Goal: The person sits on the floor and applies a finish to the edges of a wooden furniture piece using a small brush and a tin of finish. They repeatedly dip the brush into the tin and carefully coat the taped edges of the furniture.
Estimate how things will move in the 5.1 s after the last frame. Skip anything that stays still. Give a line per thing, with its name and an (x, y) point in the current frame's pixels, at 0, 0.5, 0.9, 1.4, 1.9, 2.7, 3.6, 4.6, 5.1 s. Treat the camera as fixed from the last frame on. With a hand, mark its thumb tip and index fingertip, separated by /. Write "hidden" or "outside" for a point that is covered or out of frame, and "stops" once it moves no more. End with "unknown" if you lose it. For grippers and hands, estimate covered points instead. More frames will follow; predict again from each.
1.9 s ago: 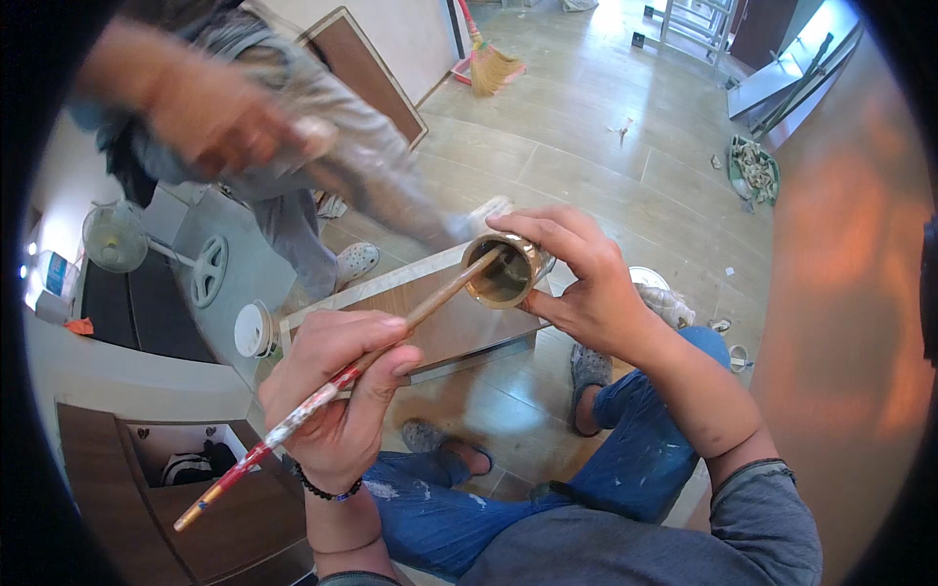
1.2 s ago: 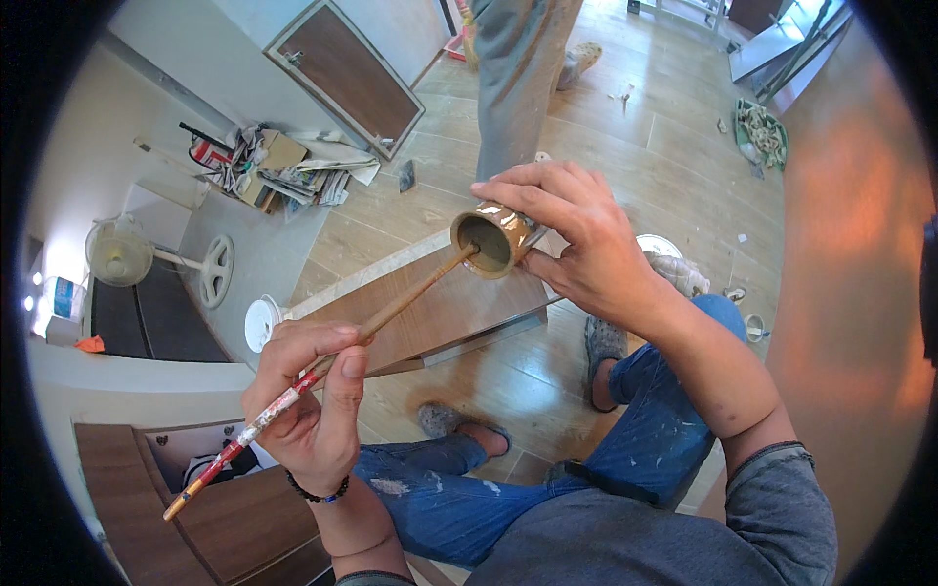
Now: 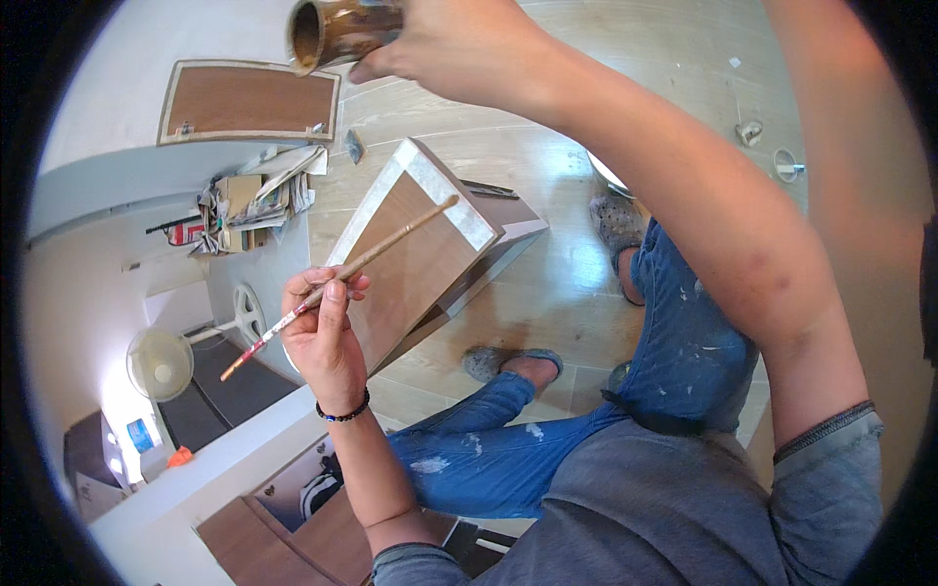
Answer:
thin red-handled paintbrush: (336, 280) (309, 247) (331, 251) (333, 251) (279, 236) (291, 255) (337, 292) (373, 342) (327, 263)
small jar of brown finish: (340, 29) (323, 32) (324, 30) (326, 32) (316, 35) (315, 35) (319, 35) (309, 45) (317, 38)
left hand: (323, 288)/(323, 272) (288, 256)/(297, 238) (316, 252)/(325, 238) (324, 248)/(331, 235) (282, 231)/(285, 218) (313, 220)/(313, 212) (355, 254)/(357, 246) (395, 296)/(396, 286) (350, 223)/(348, 207)
right hand: (375, 43)/(346, 2) (360, 28)/(340, 11) (370, 29)/(355, 11) (378, 27)/(344, 10) (360, 30)/(335, 4) (365, 35)/(335, 8) (369, 34)/(344, 16) (353, 38)/(338, 23) (363, 36)/(340, 17)

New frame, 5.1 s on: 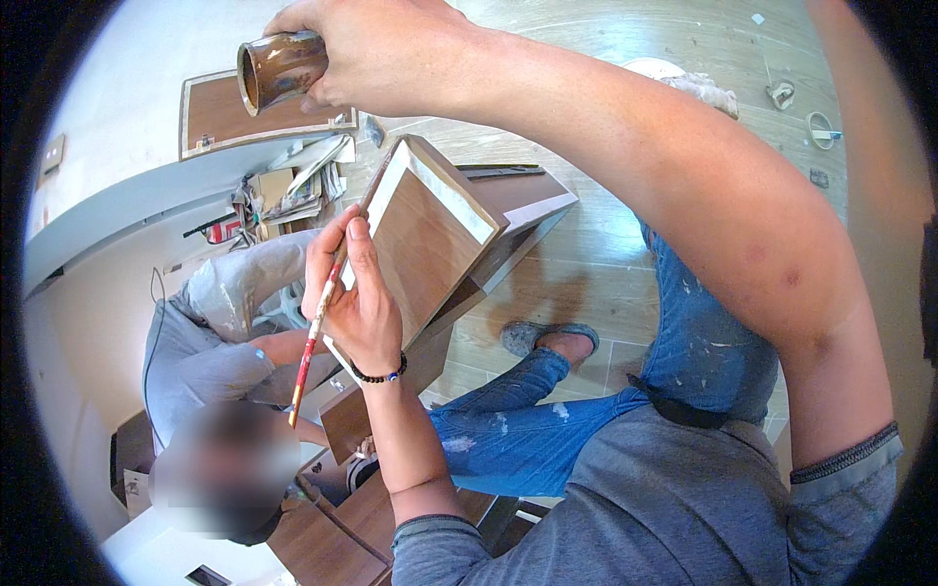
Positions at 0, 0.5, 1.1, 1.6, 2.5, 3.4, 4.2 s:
thin red-handled paintbrush: (337, 267) (355, 293) (340, 322) (322, 270) (320, 266) (404, 356) (363, 405)
small jar of brown finish: (281, 69) (283, 66) (282, 74) (277, 75) (283, 74) (281, 79) (279, 88)
left hand: (354, 227)/(352, 212) (378, 243)/(379, 233) (357, 284)/(357, 267) (346, 219)/(345, 207) (349, 209)/(349, 198) (429, 304)/(434, 300) (370, 383)/(378, 362)
right hand: (324, 57)/(300, 42) (330, 57)/(318, 38) (317, 82)/(292, 52) (306, 88)/(282, 55) (310, 92)/(286, 59) (304, 104)/(290, 63) (308, 110)/(286, 66)

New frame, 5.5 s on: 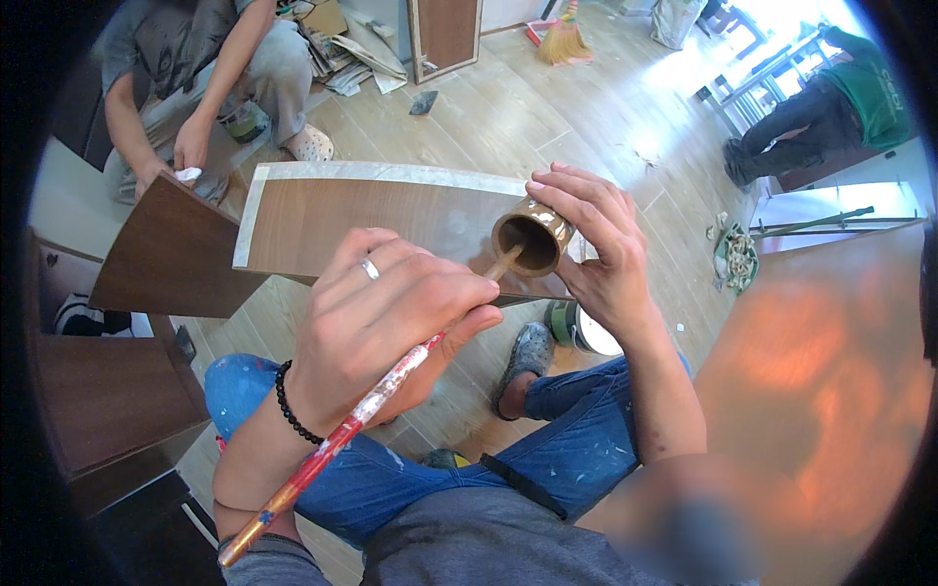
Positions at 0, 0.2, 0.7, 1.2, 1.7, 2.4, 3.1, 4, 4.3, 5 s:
thin red-handled paintbrush: (418, 355) (418, 350) (387, 335) (351, 199) (108, 236) (171, 256) (156, 250) (166, 253) (183, 250) (173, 251)
small jar of brown finish: (533, 237) (532, 241) (544, 241) (551, 221) (681, 203) (735, 348) stops
left hand: (480, 313)/(478, 291) (482, 313)/(479, 295) (482, 299)/(475, 278) (351, 185)/(379, 180) (112, 239)/(122, 209) (198, 217)/(199, 211) (189, 208)/(194, 208) (192, 210)/(194, 206) (209, 211)/(209, 200) (201, 216)/(203, 207)
right hand: (552, 239)/(534, 188) (556, 243)/(534, 193) (567, 248)/(547, 189) (553, 247)/(559, 182) (647, 236)/(676, 194) (725, 349)/(737, 338) stops

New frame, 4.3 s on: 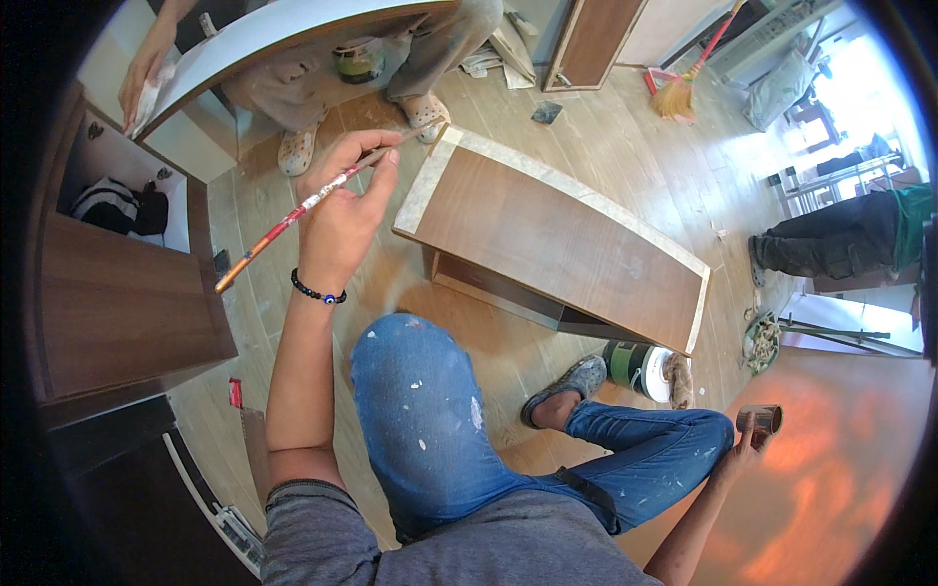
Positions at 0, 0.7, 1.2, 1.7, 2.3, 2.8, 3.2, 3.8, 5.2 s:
thin red-handled paintbrush: (333, 185) (321, 182) (324, 210) (307, 232) (261, 267) (279, 212) (274, 220) (266, 236) (255, 225)
left hand: (391, 154)/(391, 140) (383, 155)/(383, 145) (370, 186)/(371, 175) (357, 199)/(358, 188) (317, 223)/(317, 211) (322, 187)/(330, 184) (319, 195)/(325, 196) (313, 210)/(321, 210) (294, 214)/(301, 210)

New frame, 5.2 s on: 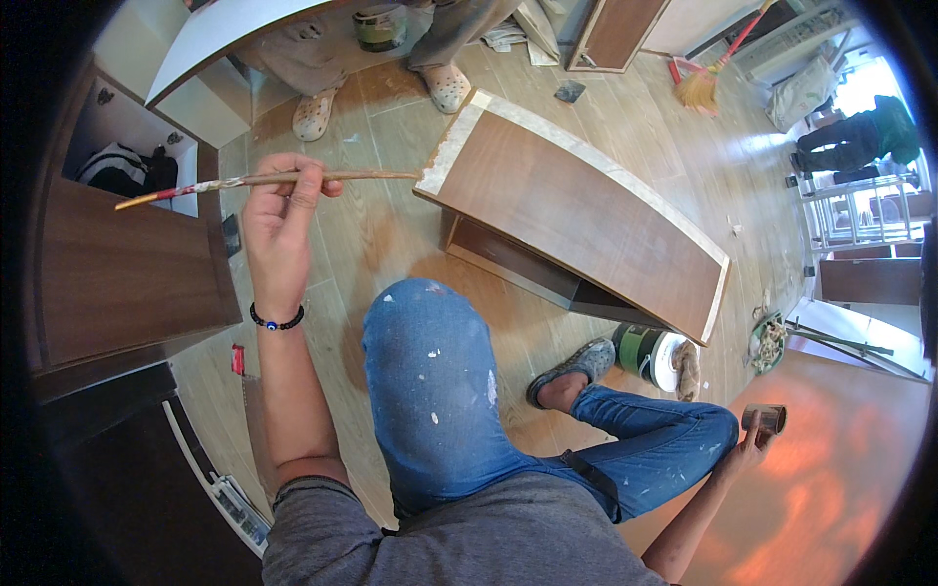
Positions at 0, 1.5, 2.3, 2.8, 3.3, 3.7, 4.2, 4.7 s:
thin red-handled paintbrush: (268, 179) (313, 73) (344, 69) (358, 67) (383, 40) (330, 98) (348, 120) (336, 139)
left hand: (311, 168)/(319, 165) (336, 90)/(353, 92) (365, 97)/(375, 106) (381, 94)/(389, 103) (405, 62)/(418, 64) (406, 83)/(412, 72) (415, 105)/(422, 94) (410, 119)/(412, 112)

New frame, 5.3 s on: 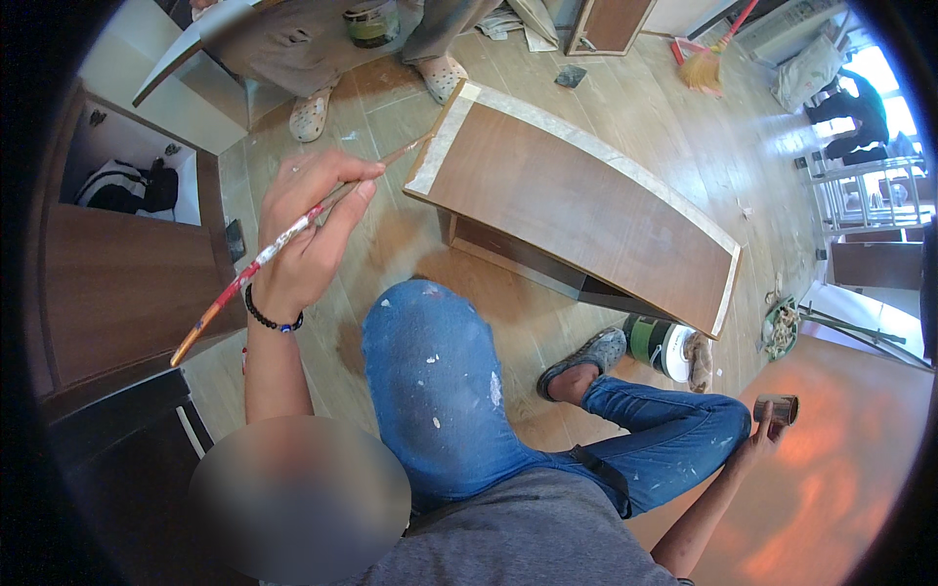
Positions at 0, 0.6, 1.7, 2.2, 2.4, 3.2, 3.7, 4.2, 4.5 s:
thin red-handled paintbrush: (303, 223) (235, 234) (341, 146) (318, 198) (310, 233) (243, 161) (245, 164) (255, 148) (263, 128)
left hand: (364, 191)/(369, 177) (312, 191)/(315, 175) (415, 116)/(415, 104) (385, 162)/(386, 153) (368, 195)/(367, 188) (286, 154)/(295, 145) (298, 157)/(306, 152) (297, 147)/(310, 139) (303, 134)/(318, 128)

